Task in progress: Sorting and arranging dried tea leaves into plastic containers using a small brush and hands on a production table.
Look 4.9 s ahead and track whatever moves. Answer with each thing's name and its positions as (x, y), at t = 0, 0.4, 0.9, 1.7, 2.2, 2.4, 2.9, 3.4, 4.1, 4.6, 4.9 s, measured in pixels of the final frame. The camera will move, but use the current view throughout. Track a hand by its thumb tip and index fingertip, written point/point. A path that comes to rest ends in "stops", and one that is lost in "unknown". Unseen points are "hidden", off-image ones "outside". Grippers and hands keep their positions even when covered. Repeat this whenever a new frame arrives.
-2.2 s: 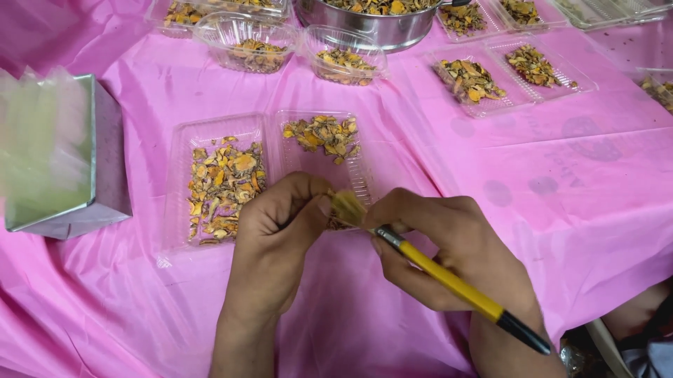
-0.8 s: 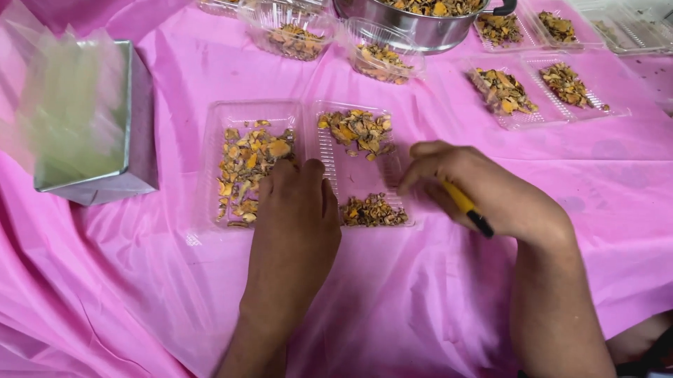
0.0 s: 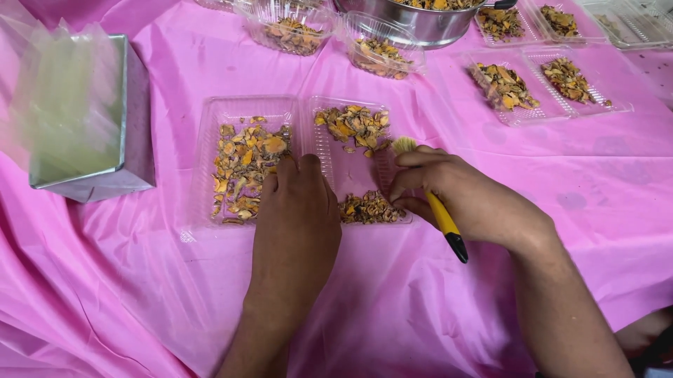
small brush with yellow and black handle: (433, 202) (430, 200) (446, 187) (485, 195) (483, 205) (500, 227) (474, 259) (490, 249) (434, 226) (480, 222) (480, 225)
small dried leaf piece: hidden hidden hidden (401, 184) (397, 188) (383, 189) (377, 186) (371, 183) (383, 196) (408, 201) (406, 205)
left hand: (319, 189)/(324, 202) (319, 190)/(323, 201) (321, 190)/(324, 200) (391, 201)/(398, 201) (386, 200)/(391, 208) (376, 200)/(370, 213) (375, 195)/(376, 204) (368, 193)/(364, 210) (371, 203)/(375, 218) (394, 210)/(407, 195) (395, 212)/(408, 210)
right hand: (391, 206)/(395, 212) (388, 210)/(393, 213) (394, 199)/(384, 198) (412, 184)/(409, 178) (409, 188)/(407, 181) (450, 184)/(456, 146) (412, 224)/(412, 206) (427, 211)/(434, 196) (389, 205)/(389, 192) (423, 204)/(410, 205) (413, 208)/(409, 214)

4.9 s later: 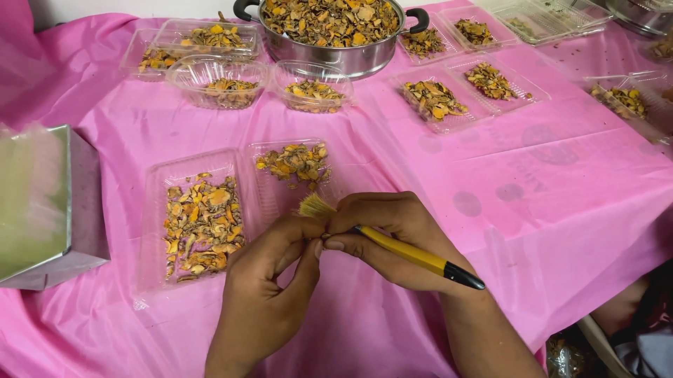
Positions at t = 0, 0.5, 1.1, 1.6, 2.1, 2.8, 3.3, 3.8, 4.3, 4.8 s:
small brush with yellow and black handle: (389, 243) (407, 263) (373, 229) (329, 149) (336, 187) (344, 181) (343, 182) (353, 218) (326, 220) (359, 220)
small dried leaf piece: (324, 236) (297, 220) (297, 224) hidden hidden hidden hidden hidden hidden hidden
left hand: (319, 243)/(328, 240) (294, 227)/(300, 233) (297, 233)/(303, 224) (256, 228)/(261, 224) (259, 225)/(260, 235) stops
right hand: (327, 239)/(327, 244) (366, 259)/(402, 191) (327, 227)/(319, 215) (284, 152)/(296, 159) (323, 215)/(300, 203) (333, 205)/(316, 200) (346, 197)/(309, 188) (318, 233)/(309, 232) (303, 247)/(297, 249) (331, 239)/(321, 237)

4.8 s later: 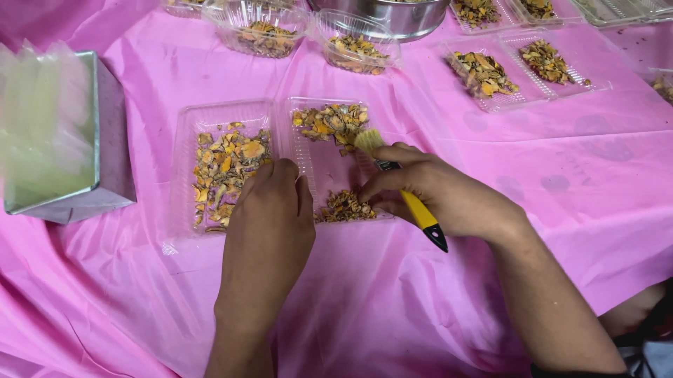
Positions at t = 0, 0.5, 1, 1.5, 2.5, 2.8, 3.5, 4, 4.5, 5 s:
small brush with yellow and black handle: (404, 191) (407, 189) (427, 173) (420, 173) (433, 257) (422, 256) (431, 280) (406, 211) (423, 205) (421, 219)
small dried leaf piece: hidden hidden (374, 195) (369, 193) (338, 180) (334, 179) (340, 180) (359, 194) (371, 199) (356, 193)
left hand: (298, 185)/(295, 199) (297, 184)/(295, 198) (363, 212)/(371, 209) (353, 202)/(358, 200) (332, 192)/(331, 205) (326, 191)/(324, 205) (337, 192)/(335, 207) (353, 202)/(351, 218) (361, 202)/(373, 199) (349, 202)/(350, 210)
right hand: (371, 207)/(360, 204) (373, 208)/(373, 211) (383, 190)/(381, 195) (376, 194)/(381, 197) (397, 230)/(413, 198) (389, 231)/(404, 199) (402, 245)/(387, 241) (371, 200)/(370, 189) (382, 200)/(375, 195) (385, 205)/(385, 167)

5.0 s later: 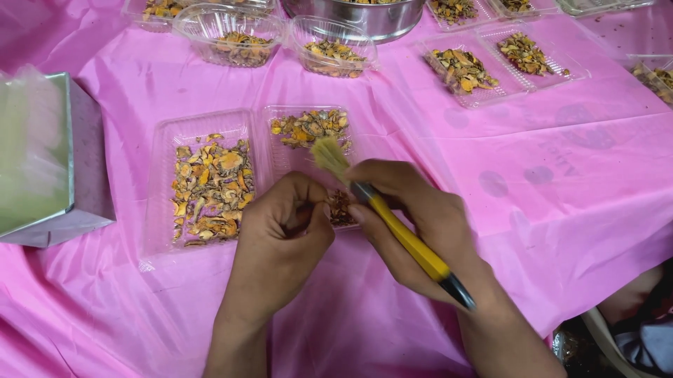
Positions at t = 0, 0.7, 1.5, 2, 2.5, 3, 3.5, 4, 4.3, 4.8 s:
small brush with yellow and black handle: (393, 223) (424, 255) (372, 197) (359, 114) (374, 165) (401, 163) (359, 184) (376, 183) (366, 185) (385, 187)
small dried leaf piece: (330, 200) (307, 194) (320, 190) hidden hidden hidden hidden hidden hidden hidden
left hand: (325, 209)/(325, 217) (305, 201)/(301, 216) (317, 196)/(317, 207) (319, 218)/(315, 225) (317, 219)/(313, 238) (316, 217)/(312, 236) (308, 221)/(316, 236) (309, 219)/(312, 238) (312, 219)/(316, 233) (325, 210)/(331, 214)
right hand: (357, 211)/(354, 172) (384, 240)/(375, 218) (326, 197)/(325, 183) (328, 110)/(319, 110) (344, 174)/(342, 162) (372, 166)/(350, 178) (326, 221)/(328, 212) (355, 202)/(345, 206) (332, 214)/(329, 208) (346, 208)/(338, 199)

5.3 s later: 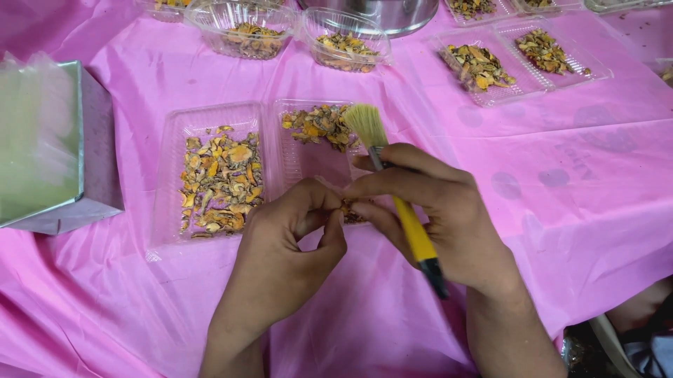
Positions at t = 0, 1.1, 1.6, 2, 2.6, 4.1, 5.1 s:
small brush with yellow and black handle: (400, 200) (427, 231) (390, 213) (403, 216) (434, 266) (409, 181) (382, 158)
small dried orange leaf piece: (346, 202) (323, 196) (336, 200) (342, 206) (314, 189) hidden hidden
left hand: (336, 224)/(337, 226) (321, 202)/(320, 214) (332, 206)/(337, 220) (339, 215)/(343, 219) (313, 199)/(312, 208) (298, 199)/(291, 216) (306, 196)/(293, 208)
right hand: (355, 208)/(350, 190) (394, 215)/(380, 195) (350, 206)/(346, 193) (349, 212)/(353, 203) (396, 251)/(387, 222) (389, 201)/(363, 193) (355, 180)/(335, 143)

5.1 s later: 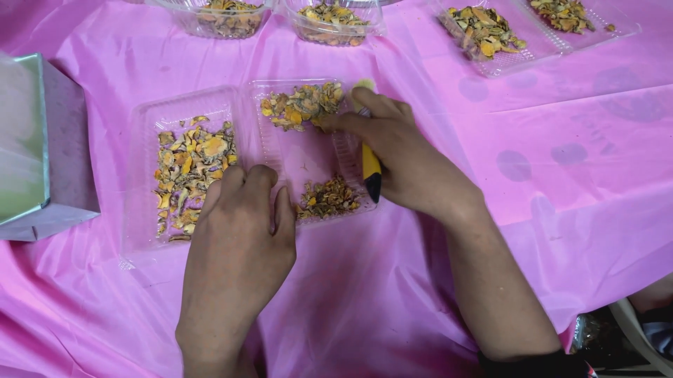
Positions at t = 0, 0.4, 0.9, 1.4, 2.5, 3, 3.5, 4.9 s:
small brush with yellow and black handle: (369, 144) (374, 175) (364, 196) (368, 180) (384, 172) (386, 176) (422, 193) (373, 278)
round dried yellow leaf piece: hidden hidden hidden hidden (319, 189) (310, 175) (292, 172) (263, 172)
left hand: (285, 191)/(272, 204) (283, 190)/(274, 203) (279, 190)/(274, 204) (274, 190)/(276, 206) (301, 198)/(310, 184) (309, 190)/(323, 187) (290, 191)/(288, 204) (265, 180)/(268, 194)
right hand: (340, 170)/(316, 129) (386, 196)/(346, 186) (348, 213)/(298, 176) (350, 203)/(314, 200) (326, 183)/(320, 185) (321, 170)/(317, 170) (384, 154)/(355, 135) (332, 242)/(321, 218)

